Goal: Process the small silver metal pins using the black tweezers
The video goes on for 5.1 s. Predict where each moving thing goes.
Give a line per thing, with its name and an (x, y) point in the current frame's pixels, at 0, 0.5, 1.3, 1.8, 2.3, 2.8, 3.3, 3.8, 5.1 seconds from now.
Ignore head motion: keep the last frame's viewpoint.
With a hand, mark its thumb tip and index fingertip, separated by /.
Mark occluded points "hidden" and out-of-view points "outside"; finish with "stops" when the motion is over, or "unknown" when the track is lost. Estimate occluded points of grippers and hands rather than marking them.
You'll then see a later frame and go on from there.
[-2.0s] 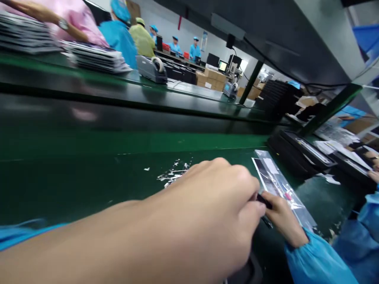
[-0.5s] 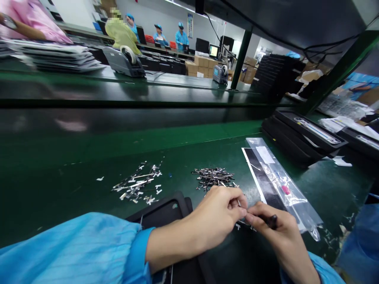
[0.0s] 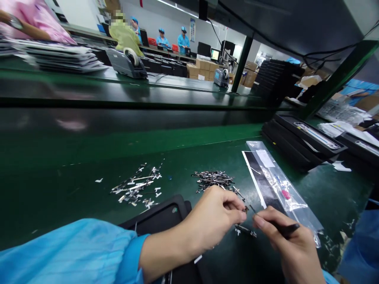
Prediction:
black tweezers: (281, 229) (274, 232) (264, 254) (277, 231) (277, 235) (277, 235) (292, 226) (293, 226) (309, 258)
small thin metal pin: (247, 208) (248, 224) (248, 224) (251, 226) (250, 230) (252, 235) (255, 240) (253, 245) (262, 243)
left hand: (248, 218)/(247, 222) (243, 229)/(243, 237) (243, 229)/(242, 234) (247, 222)/(244, 234) (246, 229)/(249, 234) (247, 240)/(244, 255) (220, 249)/(243, 237) (224, 247)/(238, 244) (255, 251)/(257, 261)
right hand: (257, 219)/(253, 227) (252, 224)/(247, 231) (257, 231)/(249, 221) (254, 222)/(252, 235) (254, 228)/(250, 236) (255, 231)/(259, 248) (263, 221)/(262, 232) (261, 221)/(259, 230) (267, 240)/(266, 238)

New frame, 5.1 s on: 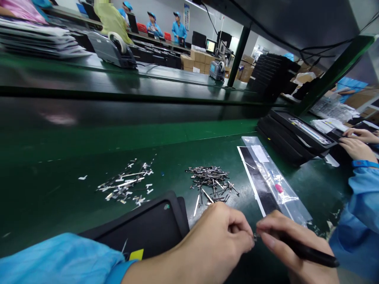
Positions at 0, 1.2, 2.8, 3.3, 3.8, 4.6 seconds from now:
black tweezers: (299, 248) (283, 238) hidden hidden outside (327, 243)
small thin metal pin: (255, 236) (250, 238) (250, 229) (272, 276) hidden hidden
left hand: (248, 244)/(250, 253) (243, 246)/(244, 259) (252, 235)/(252, 249) (271, 280)/(260, 275) (273, 269)/(269, 280) (251, 259)/(270, 246)
right hand: (260, 233)/(259, 232) (257, 239)/(252, 243) unknown

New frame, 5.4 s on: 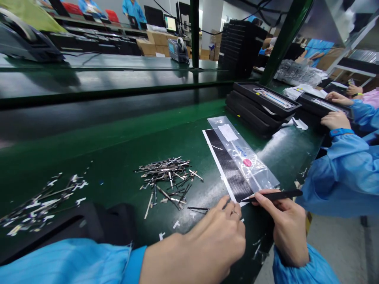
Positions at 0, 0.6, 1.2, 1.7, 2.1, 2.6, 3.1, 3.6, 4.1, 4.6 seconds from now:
black tweezers: (274, 196) (276, 196) (267, 211) (268, 210) (268, 210) (268, 209) (276, 218) (270, 220) hidden hidden
small thin metal pin: hidden hidden (224, 216) (225, 215) (226, 215) (226, 215) (227, 215) (230, 211) hidden hidden
left hand: (229, 249)/(240, 228) (226, 244)/(243, 226) (218, 220)/(232, 219) (220, 216)/(231, 219) (218, 219)/(231, 221) (221, 219)/(231, 220) (229, 218)/(232, 223) (227, 208)/(229, 224) unknown
right hand: (256, 195)/(257, 195) (264, 194)/(264, 195) (253, 209)/(253, 205) (252, 209)/(253, 204) (251, 208)/(252, 204) (252, 208)/(251, 205) (250, 211)/(254, 209) (250, 218)/(243, 213) unknown

